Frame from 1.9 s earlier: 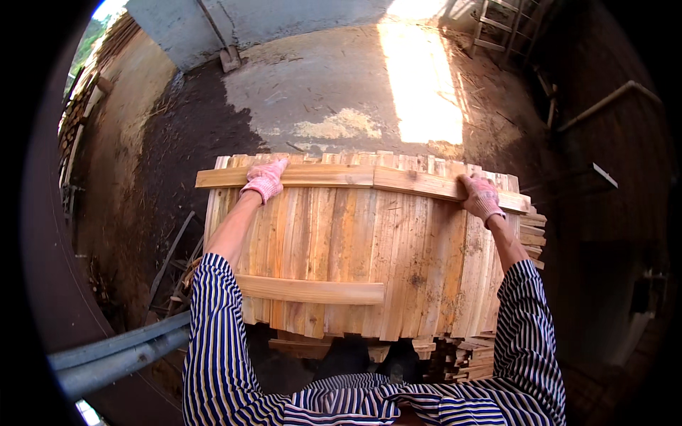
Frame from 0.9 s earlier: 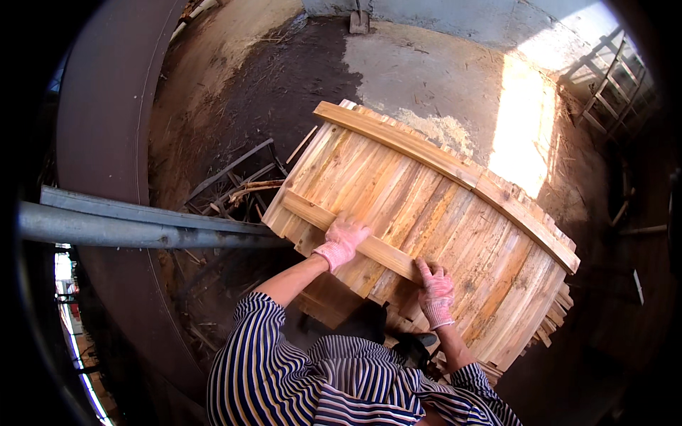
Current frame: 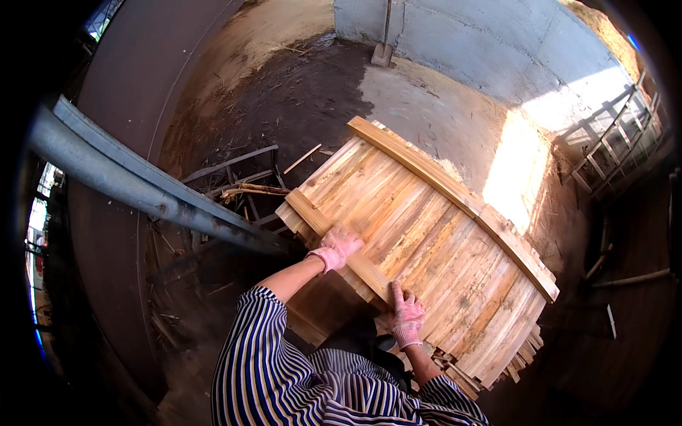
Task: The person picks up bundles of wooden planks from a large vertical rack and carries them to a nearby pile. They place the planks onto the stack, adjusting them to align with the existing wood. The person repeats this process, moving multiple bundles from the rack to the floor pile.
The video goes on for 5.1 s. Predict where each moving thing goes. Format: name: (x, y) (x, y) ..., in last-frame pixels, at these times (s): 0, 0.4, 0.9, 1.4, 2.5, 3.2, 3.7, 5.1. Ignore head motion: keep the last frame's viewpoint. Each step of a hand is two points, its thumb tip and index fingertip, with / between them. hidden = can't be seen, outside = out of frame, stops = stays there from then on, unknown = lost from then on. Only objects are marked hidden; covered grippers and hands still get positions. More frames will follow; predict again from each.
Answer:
small bunch of light orange wooden planks: (343, 249) (345, 243) (357, 253) (346, 245) (378, 266) (419, 358) (455, 326) (469, 290)
left hand: (347, 247)/(358, 244) (356, 242)/(360, 239) (370, 260)/(378, 255) (365, 261)/(377, 249) (303, 152)/(310, 165) (324, 172)/(316, 185) (362, 169)/(359, 138) (398, 164)/(417, 144)
right hand: (395, 312)/(396, 283) (397, 312)/(400, 282) (407, 323)/(417, 296) (379, 295)/(394, 271) (374, 294)/(392, 283) (406, 351)/(407, 351) (415, 348)/(434, 354) (442, 297)/(466, 276)

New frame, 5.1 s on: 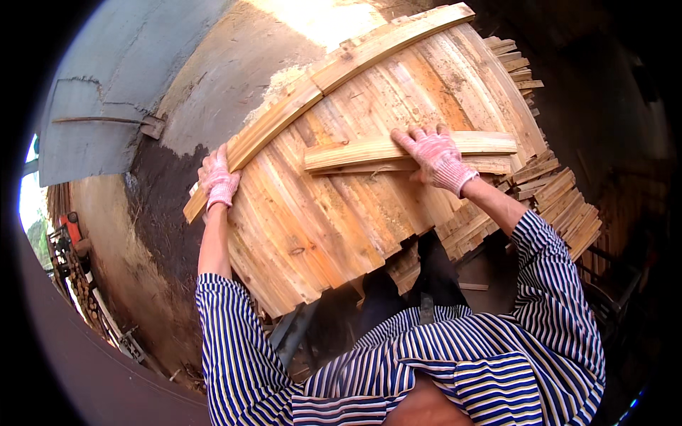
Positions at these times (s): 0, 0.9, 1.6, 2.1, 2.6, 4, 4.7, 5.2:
golden-brown wooden spacer planks: (252, 140) (233, 148) stops
small bunch of light orange wooden planks: (411, 150) (318, 257) (315, 251) (348, 240) stops
pair of long pale wooden planks: hidden hidden (571, 231) (571, 231) (571, 231) (580, 226) (571, 216) (561, 208)
left hand: (237, 175)/(218, 148) (274, 307)/(256, 283) (264, 277)/(247, 262) (487, 216)/(486, 190) (526, 211)/(521, 199) (510, 190)/(504, 195) (568, 225)/(556, 229) (567, 217)/(554, 208)
right hand: (409, 174)/(394, 131) (312, 270)/(292, 261) (342, 278)/(327, 259) (516, 238)/(523, 235) (534, 253)/(541, 257) (576, 224)/(577, 231) (558, 226)/(559, 235) (565, 216)/(550, 214)

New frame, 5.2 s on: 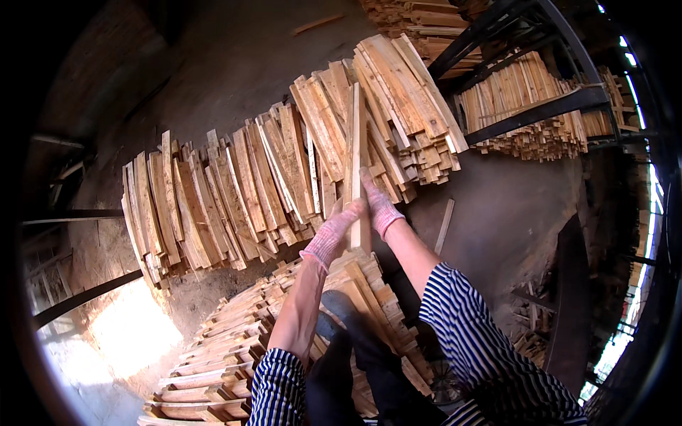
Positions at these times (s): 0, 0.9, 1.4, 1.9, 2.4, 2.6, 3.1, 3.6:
pair of long pale wooden planks: (359, 167) (291, 252) (142, 360) outside outside outside outside outside
left hand: (374, 206)/(354, 199) (391, 394)/(325, 343) outside outside outside outside outside outside
right hand: (375, 169)/(367, 186) (275, 202)/(295, 182) outside/(154, 410) outside outside outside outside outside

